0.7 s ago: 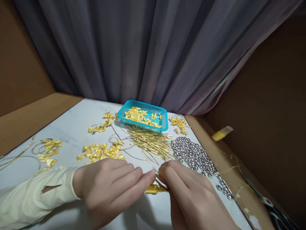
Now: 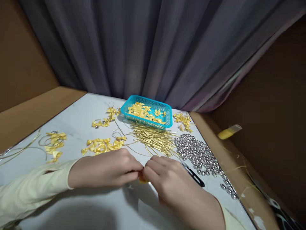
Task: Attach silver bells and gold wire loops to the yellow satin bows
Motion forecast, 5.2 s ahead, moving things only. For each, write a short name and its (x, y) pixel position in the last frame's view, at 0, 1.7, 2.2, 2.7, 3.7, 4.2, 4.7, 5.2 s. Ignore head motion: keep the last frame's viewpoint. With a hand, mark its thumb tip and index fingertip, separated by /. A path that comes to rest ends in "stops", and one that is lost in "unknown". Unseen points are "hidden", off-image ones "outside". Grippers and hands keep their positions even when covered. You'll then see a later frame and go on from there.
yellow satin bow with bell and wire loop: (142, 178) (126, 187) (130, 184) (128, 181) (131, 190) (133, 187) (132, 190) (129, 194)
left hand: (136, 172)/(130, 184) (121, 182)/(120, 192) (117, 185)/(120, 192) (119, 191)/(125, 190) (122, 188)/(118, 201) (121, 187)/(122, 196) (123, 186)/(117, 195) (121, 190)/(117, 202)
right hand: (154, 175)/(148, 183) (131, 188)/(130, 176) (125, 194)/(128, 187) (136, 180)/(131, 176) (140, 180)/(133, 184) (138, 181)/(132, 184) (139, 184)/(133, 189) (138, 185)/(131, 190)

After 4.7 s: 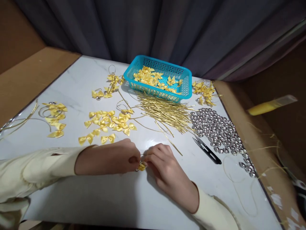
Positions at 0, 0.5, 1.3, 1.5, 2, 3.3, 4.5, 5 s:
yellow satin bow with bell and wire loop: (142, 166) (139, 169) (144, 164) (144, 164) (144, 167) (137, 176) hidden (88, 81)
left hand: (132, 162)/(126, 171) (130, 165)/(126, 176) (135, 167)/(134, 173) (132, 166)/(136, 172) (134, 165)/(128, 174) (138, 170)/(135, 179) (94, 84)/(94, 81) (96, 88)/(97, 87)
right hand: (150, 161)/(143, 165) (148, 162)/(141, 165) (150, 162)/(144, 166) (150, 161)/(144, 165) (153, 161)/(149, 169) (142, 173)/(141, 175) (177, 141)/(171, 139) (179, 145)/(177, 142)

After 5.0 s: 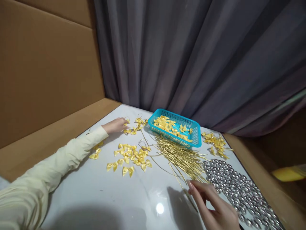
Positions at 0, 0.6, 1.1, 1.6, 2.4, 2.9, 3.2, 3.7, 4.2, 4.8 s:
yellow satin bow with bell and wire loop: (128, 131) (134, 139) (132, 146) (131, 147) (126, 150) (128, 154) (130, 164) (134, 161) (135, 148) (138, 148)
left hand: (129, 127)/(129, 126) (130, 142)/(139, 135) (129, 153)/(138, 135) (133, 151)/(139, 139) (129, 152)/(132, 147) (132, 161)/(135, 148) (135, 164)/(139, 160) (135, 168)/(137, 167) (136, 153)/(140, 148) (138, 150)/(133, 153)
right hand: (191, 190)/(189, 187) (172, 178)/(169, 175) (143, 162)/(136, 156) (143, 164)/(137, 159) (144, 168)/(135, 161) (147, 164)/(136, 155) (150, 159)/(142, 155) (150, 153)/(145, 153) (152, 151)/(149, 152) (156, 150)/(152, 150)

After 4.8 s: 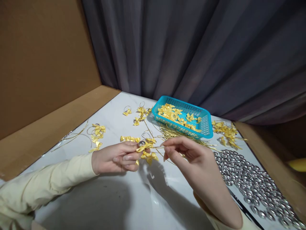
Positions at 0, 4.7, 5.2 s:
yellow satin bow with bell and wire loop: (144, 146) (125, 116) (125, 116)
right hand: (167, 148)/(163, 148) outside outside

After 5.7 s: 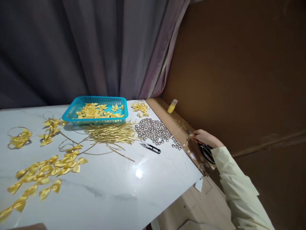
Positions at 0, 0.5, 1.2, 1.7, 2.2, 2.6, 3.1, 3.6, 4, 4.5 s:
thin gold wire piece: (184, 129) (173, 136) (136, 127) (145, 121) (141, 128) (133, 137) (112, 153) (116, 155) (114, 153) (114, 151)
plain yellow satin bow: hidden hidden hidden hidden hidden hidden (98, 164) (113, 159) (109, 164) (112, 159)
right hand: (188, 136)/(191, 139) (168, 145)/(165, 147) (144, 129)/(139, 126) (148, 127)/(146, 123) (144, 126)/(146, 121) (136, 132)/(137, 133) (117, 153)/(118, 156) (115, 159)/(117, 161) (113, 165)/(115, 167) (115, 159)/(118, 162)

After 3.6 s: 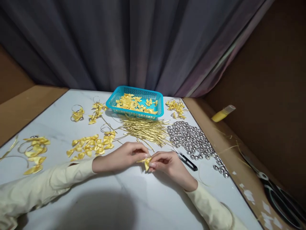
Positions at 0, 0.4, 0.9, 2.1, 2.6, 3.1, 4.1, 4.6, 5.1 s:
thin gold wire piece: (150, 160) (148, 157) (148, 154) hidden hidden (148, 157) stops
plain yellow satin bow: (145, 162) (141, 168) (145, 163) (146, 156) (144, 157) (143, 162) (148, 154) (146, 151) (145, 152)
left hand: (148, 154)/(148, 159) (144, 159)/(145, 161) (146, 154)/(148, 148) (146, 156)/(145, 166) (146, 155)/(144, 165) (144, 157)/(146, 168) (147, 152)/(147, 161) (146, 149)/(143, 159) (147, 149)/(143, 159)
right hand: (149, 166)/(149, 167) (147, 173)/(147, 174) (150, 166)/(151, 169) (147, 168)/(141, 163) (146, 170)/(139, 167) (150, 158)/(148, 161) (156, 152)/(153, 156) (152, 159)/(149, 163) (152, 160)/(149, 167)

